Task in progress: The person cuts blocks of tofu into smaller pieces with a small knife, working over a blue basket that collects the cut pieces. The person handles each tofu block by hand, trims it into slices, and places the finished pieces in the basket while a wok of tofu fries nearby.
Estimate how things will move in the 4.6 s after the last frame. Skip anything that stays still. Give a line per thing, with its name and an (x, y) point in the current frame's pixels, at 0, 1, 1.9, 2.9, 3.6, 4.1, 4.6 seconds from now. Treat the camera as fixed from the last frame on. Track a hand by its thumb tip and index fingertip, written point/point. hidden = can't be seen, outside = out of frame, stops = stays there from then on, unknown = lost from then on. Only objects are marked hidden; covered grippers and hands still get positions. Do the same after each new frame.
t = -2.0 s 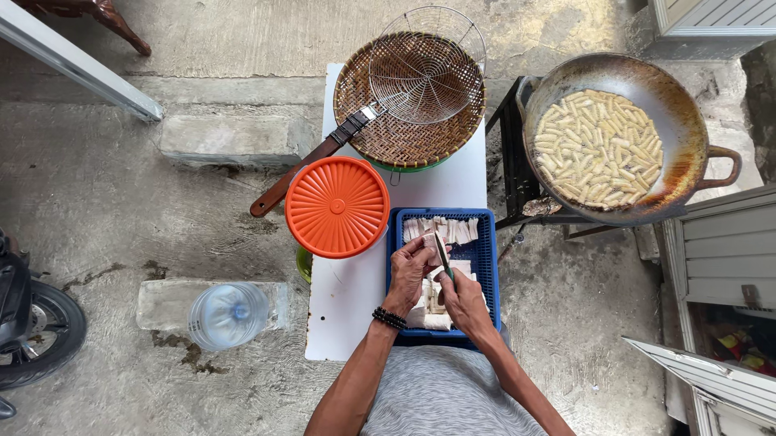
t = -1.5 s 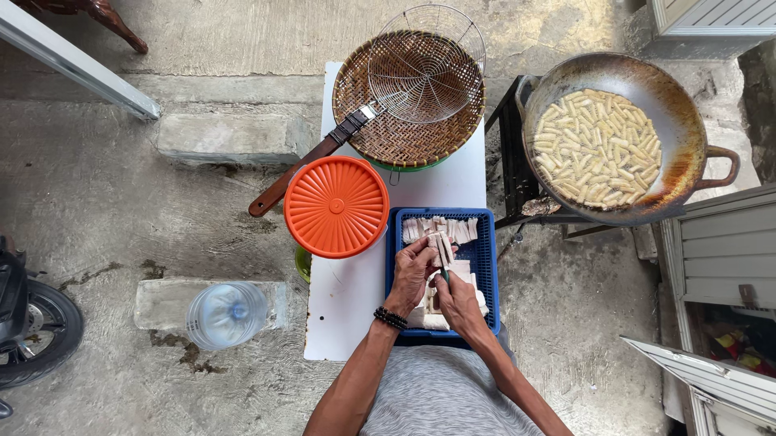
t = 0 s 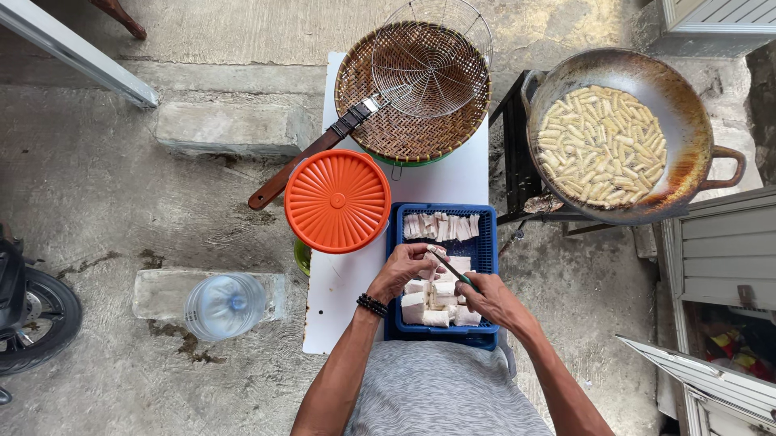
small green-handled knife: (455, 271) (433, 220) (484, 303) (508, 304) (482, 287) (463, 278) (455, 276)
white tofu block: (433, 254) (416, 228) hidden hidden hidden hidden hidden
white tofu block: hidden hidden (467, 292) (475, 301) (443, 254) stops
left hand: (436, 265)/(444, 252) (397, 229)/(396, 219) (420, 254)/(419, 246) (463, 301)/(466, 281) (452, 262)/(448, 246) (441, 247)/(448, 230) (446, 254)/(452, 231)
right hand: (460, 282)/(463, 296) (416, 222)/(431, 207) (475, 302)/(476, 295) (500, 302)/(502, 296) (476, 289)/(475, 278) (459, 283)/(460, 275) (454, 285)/(456, 276)

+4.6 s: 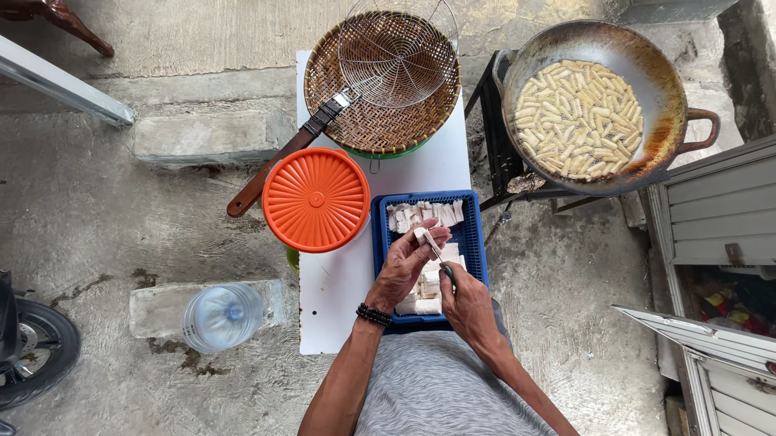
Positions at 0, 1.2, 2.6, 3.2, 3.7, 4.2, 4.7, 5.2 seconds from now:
small green-handled knife: (443, 264) (444, 263) (454, 230) (458, 219) (438, 252) (438, 250) (444, 252) (470, 224)
white tofu block: (426, 239) (420, 242) (430, 235) (411, 227) (421, 230) (425, 232) (429, 237) (445, 222)
left hand: (430, 243)/(435, 220) (426, 245)/(424, 229) (437, 240)/(433, 225) (423, 230)/(409, 228) (424, 233)/(423, 220) (425, 235)/(428, 221) (425, 235)/(433, 222) (439, 206)/(445, 232)
right hand: (442, 273)/(444, 264) (442, 272)/(443, 276) (439, 237)/(439, 237) (438, 226)/(450, 217) (436, 261)/(436, 260) (437, 261)/(436, 266) (436, 261)/(440, 268) (446, 227)/(453, 227)

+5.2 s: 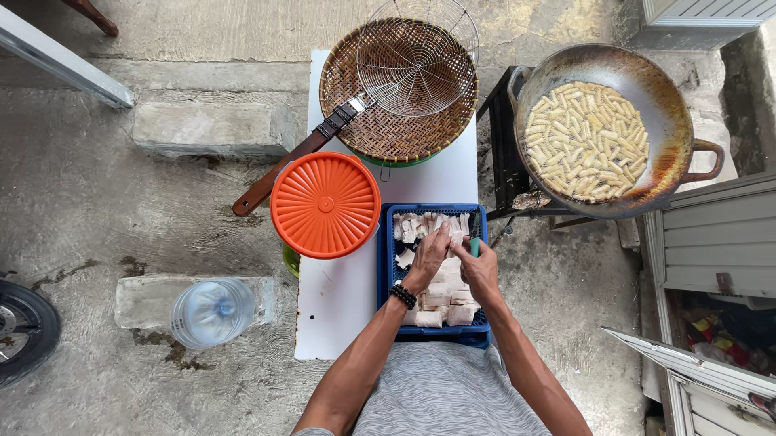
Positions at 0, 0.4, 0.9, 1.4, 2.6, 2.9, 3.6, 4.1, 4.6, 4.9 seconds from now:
small green-handled knife: (475, 237) (469, 222) (490, 279) (475, 297) (449, 285) (449, 279) (445, 277) (462, 252) (462, 220) (458, 259)
white tofu block: hidden (410, 294) (410, 294) (408, 300) (437, 265) (441, 273) (430, 268) (438, 262) (424, 237) (421, 242)
left hand: (446, 218)/(450, 244) (428, 232)/(430, 232) (404, 316)/(408, 291) (400, 319)/(407, 304) (435, 262)/(442, 244) (441, 268)/(448, 249) (435, 264)/(436, 251) (442, 259)/(446, 251) (436, 232)/(433, 228) (423, 240)/(429, 226)
right hand: (451, 238)/(457, 238) (447, 224)/(465, 211) (472, 281)/(479, 271) (459, 296)/(464, 286) (447, 292)/(446, 286) (445, 289)/(447, 288) (443, 289)/(444, 293) (450, 260)/(452, 253) (442, 226)/(456, 214) (448, 256)/(448, 253)

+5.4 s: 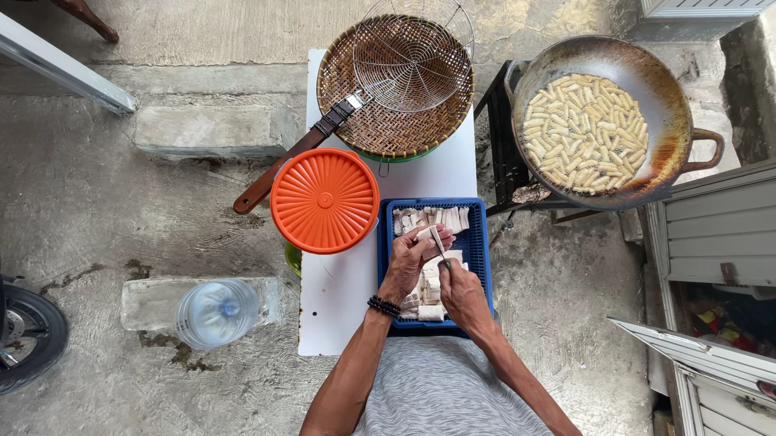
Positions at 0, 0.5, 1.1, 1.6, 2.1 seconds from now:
small green-handled knife: (443, 256) (451, 254) (473, 249) (481, 219) (452, 256)
left hand: (432, 240)/(441, 225) (437, 239)/(436, 225) (446, 242)/(443, 230) (452, 230)/(444, 227) (438, 235)/(445, 223)
right hand: (441, 266)/(443, 268) (449, 263)/(444, 267) (461, 253)/(461, 255) (462, 218)/(472, 212) (452, 263)/(450, 259)

